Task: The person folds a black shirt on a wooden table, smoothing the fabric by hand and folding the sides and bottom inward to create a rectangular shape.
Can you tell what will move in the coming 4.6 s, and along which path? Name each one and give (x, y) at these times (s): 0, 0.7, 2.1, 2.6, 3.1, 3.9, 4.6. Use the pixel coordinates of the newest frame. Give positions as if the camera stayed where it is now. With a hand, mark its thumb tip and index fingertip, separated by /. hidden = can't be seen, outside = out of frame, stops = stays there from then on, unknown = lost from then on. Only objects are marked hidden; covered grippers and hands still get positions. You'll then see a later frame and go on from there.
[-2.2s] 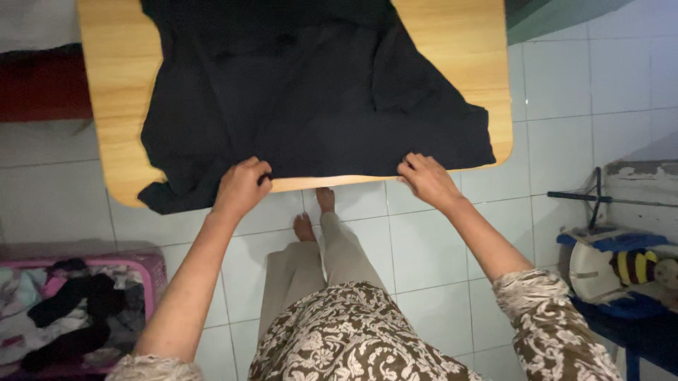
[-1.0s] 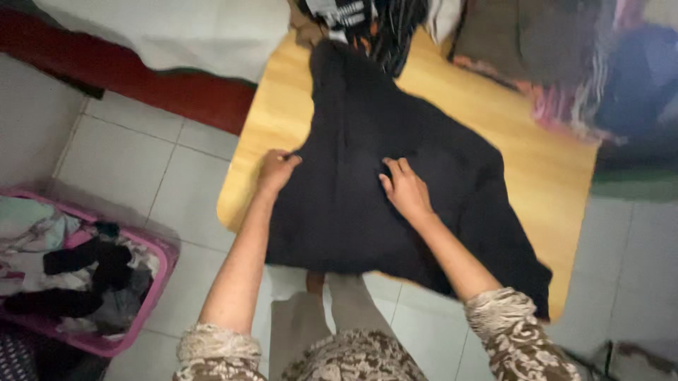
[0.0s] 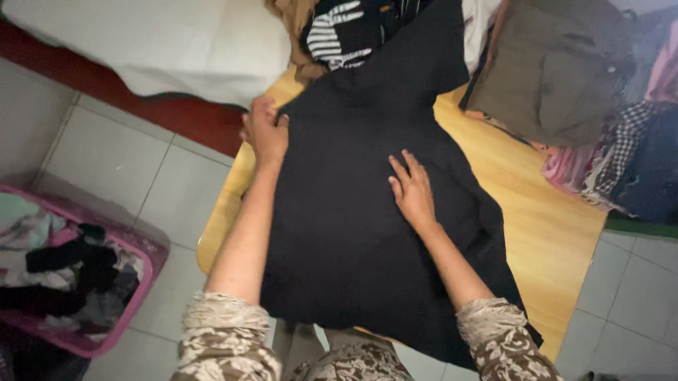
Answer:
black shirt: (376, 217) (380, 208) (364, 217) (391, 211) (413, 221) (416, 205) (396, 202)
left hand: (288, 117)/(273, 102) (264, 255)/(264, 243) (389, 261)/(396, 245) (370, 288)/(375, 279) (342, 289)/(349, 284) (364, 274)/(361, 268) (426, 128)/(443, 119)
right hand: (390, 180)/(390, 160) (342, 242)/(341, 221) (500, 277)/(518, 277) (528, 323)/(534, 330) (537, 346)/(560, 350) (495, 311)/(507, 302) (540, 194)/(540, 187)

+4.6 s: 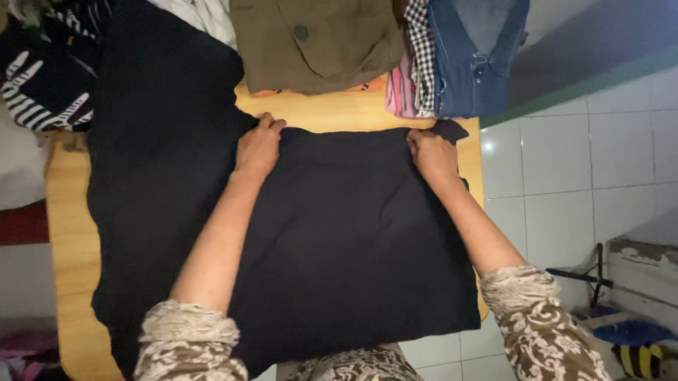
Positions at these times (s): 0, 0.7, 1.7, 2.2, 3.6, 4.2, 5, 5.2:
black shirt: (281, 233) (280, 228) (290, 242) (310, 223) (319, 242) (304, 236) (294, 234) (291, 234)
left hand: (270, 142)/(282, 122) (313, 144)/(303, 116) (345, 199)/(349, 175) (345, 300)/(349, 280) (243, 266)/(230, 241) (238, 189)/(228, 162) (314, 171)/(307, 143) (320, 172)/(315, 143)
right hand: (413, 144)/(411, 136) (437, 184)/(451, 172) (483, 243)/(501, 224) (485, 270)/(511, 256) (357, 248)/(360, 224) (325, 169)/(322, 148) (393, 185)/(392, 168) (471, 166)/(480, 149)

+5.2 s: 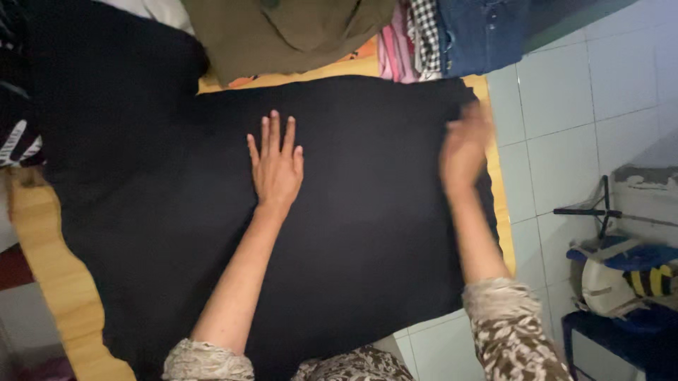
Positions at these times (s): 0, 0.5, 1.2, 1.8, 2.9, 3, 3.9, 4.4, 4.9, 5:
black shirt: (278, 217) (284, 216) (302, 207) (304, 211) (312, 210) (309, 214) (316, 206) (302, 197) (305, 190) (303, 190)
left hand: (300, 147)/(290, 117) (334, 167)/(323, 138) (246, 213)/(220, 185) (234, 181)/(218, 150) (176, 267)/(150, 250) (170, 272)/(147, 255) (209, 289)/(186, 271) (332, 277)/(319, 250) (299, 309)/(299, 295) (290, 309)/(289, 300)
right hand: (458, 120)/(465, 101) (422, 147)/(440, 123) (313, 215)/(310, 191) (244, 208)/(237, 187) (233, 247)/(239, 216) (208, 309)/(198, 286) (444, 223)/(459, 204) (447, 242)/(458, 221) (396, 279)/(393, 273) (409, 271)/(397, 269)

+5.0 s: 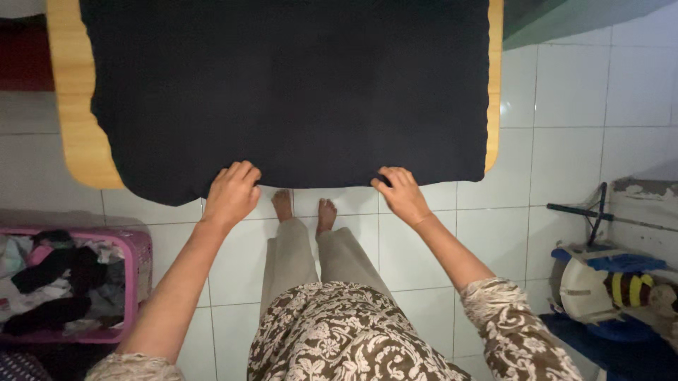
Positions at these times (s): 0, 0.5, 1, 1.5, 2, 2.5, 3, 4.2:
black shirt: (295, 66) (298, 82) (296, 63) (299, 60) (300, 52) (286, 59) (284, 73) (293, 70)
left hand: (256, 188)/(257, 179) (241, 200)/(249, 193) (261, 101)/(254, 83) (297, 102)/(291, 101) (303, 92)/(296, 92) (200, 107)/(200, 95) (159, 173)/(173, 149) (215, 127)/(220, 97)
right hand: (385, 187)/(373, 180) (456, 192)/(448, 185) (487, 105)/(488, 105) (486, 100)/(492, 98) (383, 114)/(388, 88) (404, 121)/(400, 97) (275, 152)/(258, 153) (341, 101)/(350, 102)

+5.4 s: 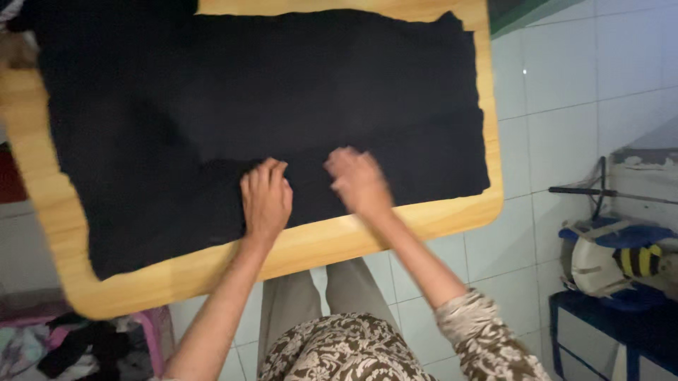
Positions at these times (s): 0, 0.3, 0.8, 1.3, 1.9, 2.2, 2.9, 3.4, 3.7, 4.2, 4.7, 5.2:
black shirt: (275, 122) (263, 116) (276, 137) (271, 134) (261, 138) (260, 135) (252, 143) (254, 143) (248, 144) (248, 130) (252, 133) (247, 140)
left hand: (284, 183)/(280, 163) (294, 183)/(287, 156) (225, 212)/(217, 194) (206, 222)/(201, 198) (173, 229)/(154, 207) (174, 229)/(157, 207) (193, 202)/(160, 177) (198, 206)/(162, 180) (163, 177)/(143, 164) (112, 128)/(107, 115) (117, 187)/(94, 177) (127, 210)/(111, 204)
right hand: (334, 185)/(329, 164) (457, 122)/(472, 98) (282, 148)/(282, 133) (192, 131)/(199, 126) (184, 130)/(186, 124) (194, 112)/(193, 111) (158, 115)/(163, 117) (184, 130)/(206, 125) (183, 199)/(186, 193) (219, 159)/(218, 146) (220, 104)/(225, 101) (149, 123)/(142, 105)

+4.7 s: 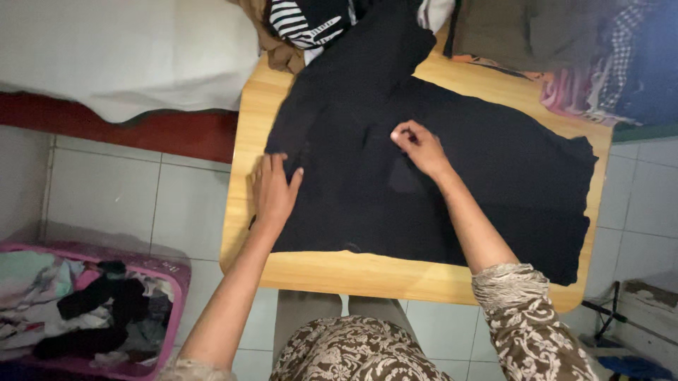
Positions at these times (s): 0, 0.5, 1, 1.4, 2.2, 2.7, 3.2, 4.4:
black shirt: (422, 169) (425, 174) (420, 169) (416, 163) (418, 162) (419, 165) (372, 166) (369, 193)
left hand: (297, 171)/(286, 157) (293, 192)/(285, 182) (306, 213)/(307, 188) (285, 184)/(298, 183) (280, 167)/(273, 167) (349, 184)/(346, 163) (391, 139)/(399, 113) (331, 195)/(337, 183)
right hand: (394, 137)/(397, 135) (342, 131)/(347, 117) (368, 152)/(380, 129) (343, 214)/(334, 204) (370, 190)/(386, 176) (421, 222)/(428, 201) (517, 166)/(532, 142) (536, 234)/(545, 225)

